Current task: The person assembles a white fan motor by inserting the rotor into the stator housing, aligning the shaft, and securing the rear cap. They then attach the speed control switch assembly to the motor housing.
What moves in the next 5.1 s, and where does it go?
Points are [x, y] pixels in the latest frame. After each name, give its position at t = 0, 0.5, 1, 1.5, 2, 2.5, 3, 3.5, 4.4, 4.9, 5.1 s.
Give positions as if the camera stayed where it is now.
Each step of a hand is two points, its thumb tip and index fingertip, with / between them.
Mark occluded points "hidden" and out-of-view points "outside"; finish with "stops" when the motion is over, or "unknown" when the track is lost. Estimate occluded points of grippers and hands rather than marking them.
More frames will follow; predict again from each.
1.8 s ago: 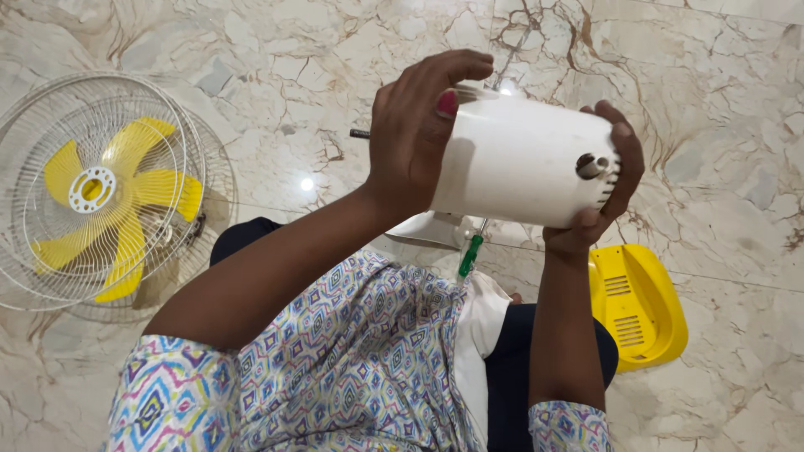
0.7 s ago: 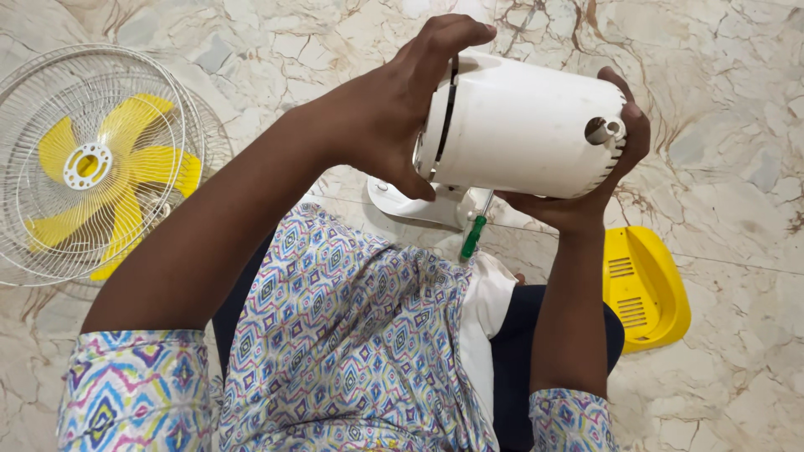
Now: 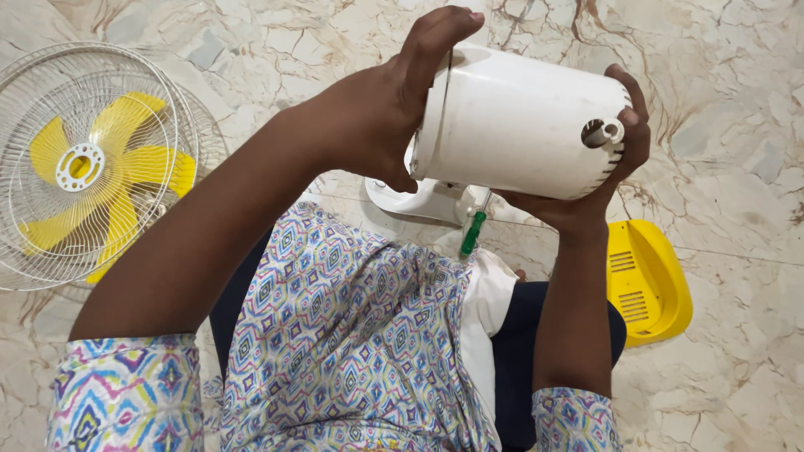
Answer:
white fan motor housing with attached stand: [518, 123] [513, 129] [521, 131] [526, 133] [529, 122] [523, 125] [529, 114] [530, 105] [535, 108] [533, 119] [529, 117]
left hand: [410, 189]/[470, 21] [429, 193]/[465, 51] [433, 198]/[472, 58] [441, 196]/[471, 57] [442, 178]/[466, 50] [442, 183]/[466, 60] [451, 172]/[469, 47] [456, 165]/[465, 49] [455, 170]/[470, 50] [449, 181]/[473, 58] [420, 176]/[474, 51]
right hand: [492, 190]/[631, 120] [490, 186]/[617, 113] [487, 184]/[630, 128] [486, 184]/[626, 123] [484, 176]/[555, 123] [432, 201]/[446, 157] [438, 175]/[471, 135] [443, 156]/[463, 140] [449, 165]/[479, 126] [492, 165]/[557, 121] [490, 166]/[556, 128]

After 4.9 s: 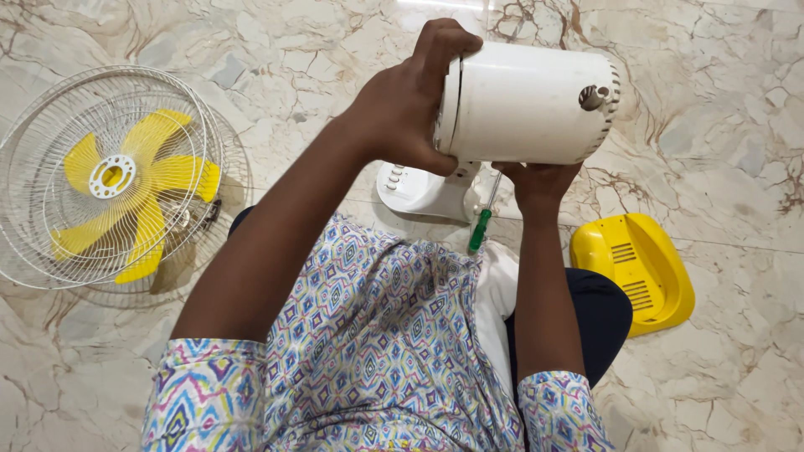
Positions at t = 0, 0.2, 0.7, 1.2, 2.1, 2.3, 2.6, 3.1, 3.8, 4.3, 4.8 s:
left hand: [451, 164]/[471, 44] [423, 161]/[472, 37] [431, 153]/[468, 32] [433, 150]/[465, 28] [433, 153]/[467, 27] [430, 149]/[466, 24] [434, 150]/[467, 28] [434, 159]/[470, 29] [427, 160]/[469, 25] [431, 168]/[471, 31] [437, 168]/[444, 30]
right hand: [490, 153]/[549, 109] [488, 155]/[549, 116] [490, 148]/[546, 118] [537, 137]/[537, 125] [494, 152]/[525, 127] [494, 153]/[528, 127] [521, 147]/[536, 124] [502, 153]/[533, 129] [495, 159]/[533, 126] [508, 154]/[539, 124] [511, 167]/[543, 134]

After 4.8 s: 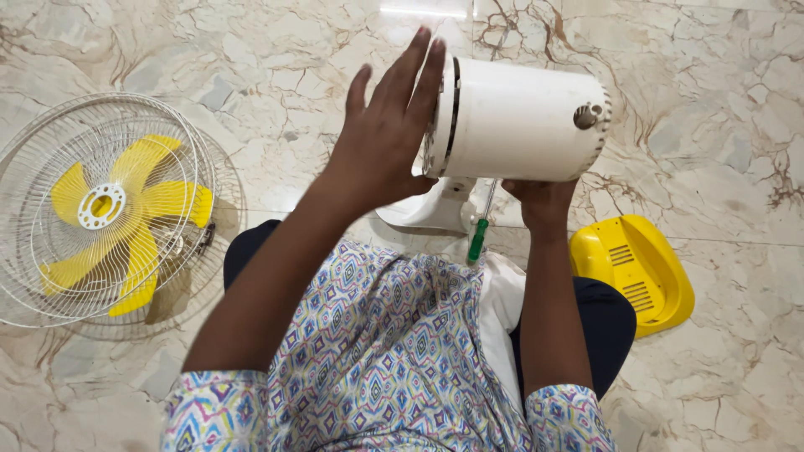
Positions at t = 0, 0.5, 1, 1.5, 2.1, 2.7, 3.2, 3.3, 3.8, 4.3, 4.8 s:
white fan motor housing with attached stand: [518, 121] [507, 141] [507, 143] [507, 142] [504, 141] [501, 142] [501, 144] [500, 145] [503, 149] [497, 159] [505, 150]
left hand: [434, 183]/[434, 51] [453, 198]/[417, 115] [458, 211]/[418, 118] [462, 214]/[415, 122] [458, 190]/[410, 112] [456, 156]/[431, 70] [474, 179]/[444, 53] [477, 181]/[444, 53] [477, 189]/[454, 52] [466, 206]/[433, 85] [468, 203]/[415, 120]
right hand: [507, 176]/[536, 142] [501, 213]/[607, 132] [503, 215]/[602, 131] [510, 217]/[612, 124] [503, 215]/[605, 128] [496, 223]/[599, 130] [495, 229]/[596, 134] [495, 229]/[595, 136] [492, 229]/[594, 136] [492, 236]/[596, 146] [506, 227]/[612, 150]

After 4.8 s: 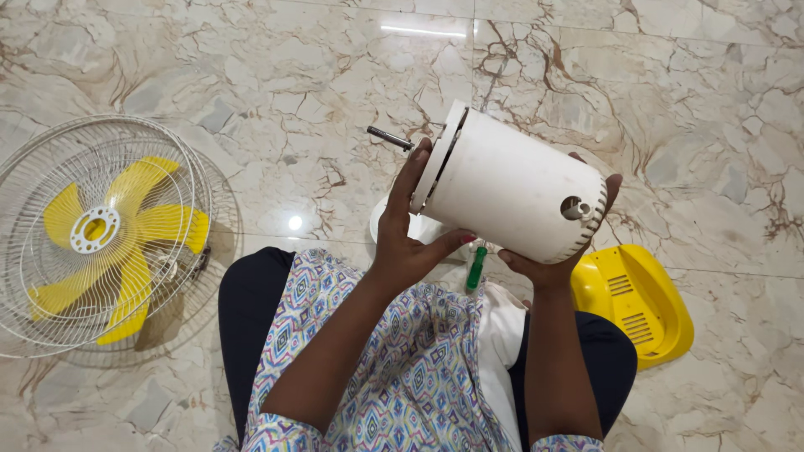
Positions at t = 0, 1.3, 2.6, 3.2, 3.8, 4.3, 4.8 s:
white fan motor housing with attached stand: [507, 183] [513, 169] [513, 172] [515, 168] [517, 169] [518, 174] [497, 202]
left hand: [470, 236]/[420, 154] [425, 214]/[417, 183] [422, 213]/[421, 197] [426, 223]/[421, 198] [449, 233]/[435, 163] [454, 245]/[435, 170] [481, 252]/[398, 152]
right hand: [507, 258]/[612, 185] [488, 211]/[505, 194] [472, 213]/[480, 203] [479, 209]/[489, 195] [478, 203]/[488, 193] [482, 202]/[490, 196] [482, 211]/[493, 203]

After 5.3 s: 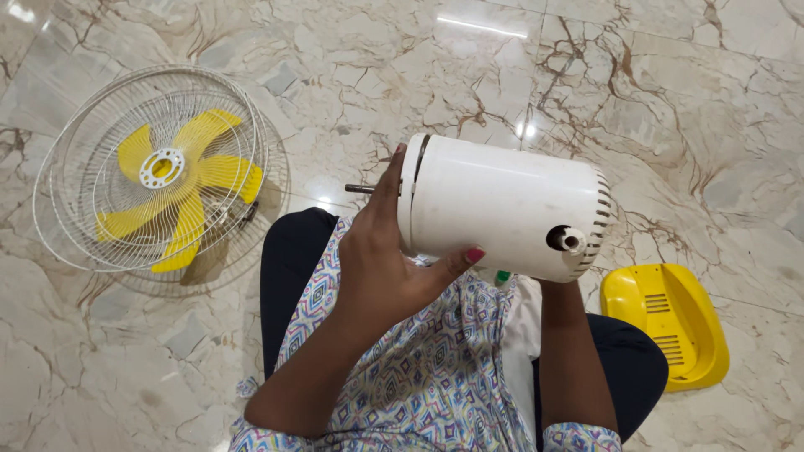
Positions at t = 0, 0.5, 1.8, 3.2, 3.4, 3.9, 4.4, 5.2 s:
white fan motor housing with attached stand: [502, 208] [479, 219] [422, 243] [411, 240] [412, 239] [415, 239] [418, 236] [421, 230]
left hand: [482, 256]/[400, 145] [468, 258]/[386, 155] [378, 216]/[388, 202] [379, 200]/[389, 208] [381, 201]/[390, 207] [385, 202]/[392, 208] [390, 198]/[396, 204] [394, 199]/[400, 202]
right hand: [513, 210]/[531, 199] [506, 227]/[531, 216] [442, 262]/[475, 244] [425, 269]/[440, 224] [417, 287]/[442, 227] [423, 255]/[444, 225] [432, 228]/[445, 212] [389, 270]/[404, 206]

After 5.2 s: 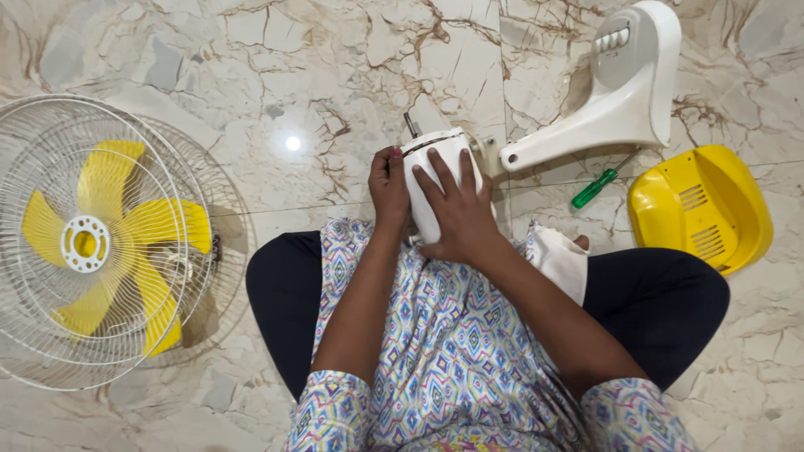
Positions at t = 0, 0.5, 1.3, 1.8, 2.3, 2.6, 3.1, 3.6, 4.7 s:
white fan motor housing with attached stand: [442, 186] [444, 184] [442, 181] [443, 179] [447, 185] [443, 186] [446, 191] [447, 193] [455, 160]
left hand: [395, 151]/[402, 150] [396, 148]/[406, 147] [414, 152]/[403, 139] [415, 151]/[411, 138] [410, 154]/[417, 146] [443, 192]/[408, 145] [463, 217]/[401, 156] [468, 222]/[408, 161] [446, 198]/[405, 133]
right hand: [426, 249]/[417, 175] [445, 251]/[417, 182] [452, 247]/[417, 180] [428, 243]/[422, 179] [418, 174]/[430, 130] [417, 171]/[428, 136] [418, 178]/[426, 145] [422, 189]/[435, 154] [437, 193]/[457, 183]

